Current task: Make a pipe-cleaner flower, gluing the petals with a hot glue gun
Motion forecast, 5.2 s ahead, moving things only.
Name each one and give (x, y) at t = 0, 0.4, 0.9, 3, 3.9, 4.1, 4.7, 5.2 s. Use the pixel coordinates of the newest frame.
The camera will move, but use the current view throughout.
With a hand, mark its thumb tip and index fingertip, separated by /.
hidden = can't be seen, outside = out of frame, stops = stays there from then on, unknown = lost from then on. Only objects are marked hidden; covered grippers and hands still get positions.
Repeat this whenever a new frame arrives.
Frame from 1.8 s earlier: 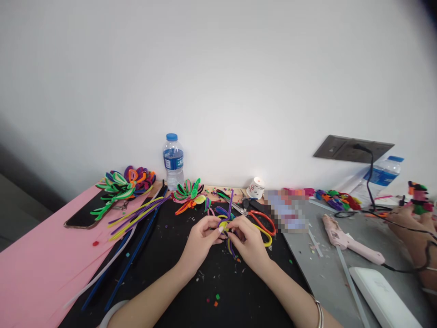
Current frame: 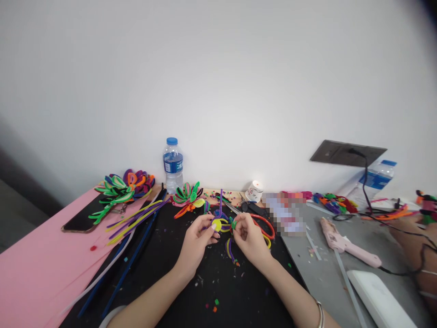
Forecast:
pink hot glue gun: (338, 241) (338, 241) (338, 241) hidden (256, 227) stops

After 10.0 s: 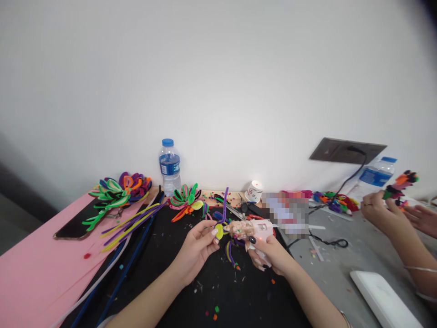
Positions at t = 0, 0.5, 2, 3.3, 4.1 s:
pink hot glue gun: (257, 231) (256, 232) (257, 231) (257, 231) (265, 224)
right hand: (251, 237)/(250, 246) (250, 238)/(248, 249) (250, 237)/(250, 247) (251, 235)/(251, 243) (257, 225)/(253, 232)

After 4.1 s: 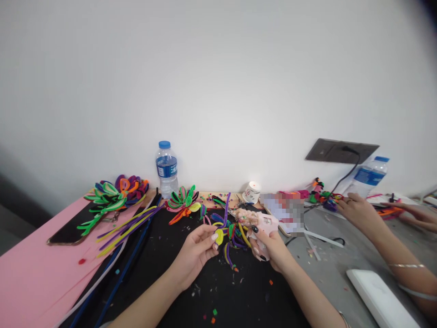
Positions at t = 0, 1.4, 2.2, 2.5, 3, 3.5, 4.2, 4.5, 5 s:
yellow coiled flower center with purple pipe cleaner: (218, 236) (221, 238) (216, 232) (213, 230) (211, 228) (208, 226) stops
pink hot glue gun: (262, 225) (312, 226) (319, 232) stops
left hand: (216, 236)/(216, 232) (218, 239)/(218, 234) (216, 232)/(215, 228) (212, 230)/(211, 224) (210, 229)/(208, 221) stops
right hand: (254, 226)/(251, 233) (308, 215)/(308, 212) (237, 219)/(241, 225) (235, 222)/(238, 227) (230, 227)/(232, 232) (227, 231)/(226, 234) (222, 235)/(221, 237) (223, 235)/(220, 235) (226, 229)/(225, 230)

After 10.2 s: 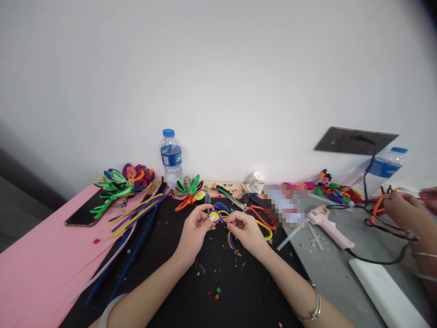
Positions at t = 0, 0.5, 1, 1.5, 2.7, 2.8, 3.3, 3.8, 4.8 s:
left hand: (215, 217)/(214, 209) (215, 216)/(213, 205) (215, 217)/(214, 206) (215, 217)/(214, 206) (215, 216)/(213, 204) (216, 217)/(216, 209) (215, 217)/(214, 206) (214, 216)/(209, 200) (215, 216)/(215, 207)

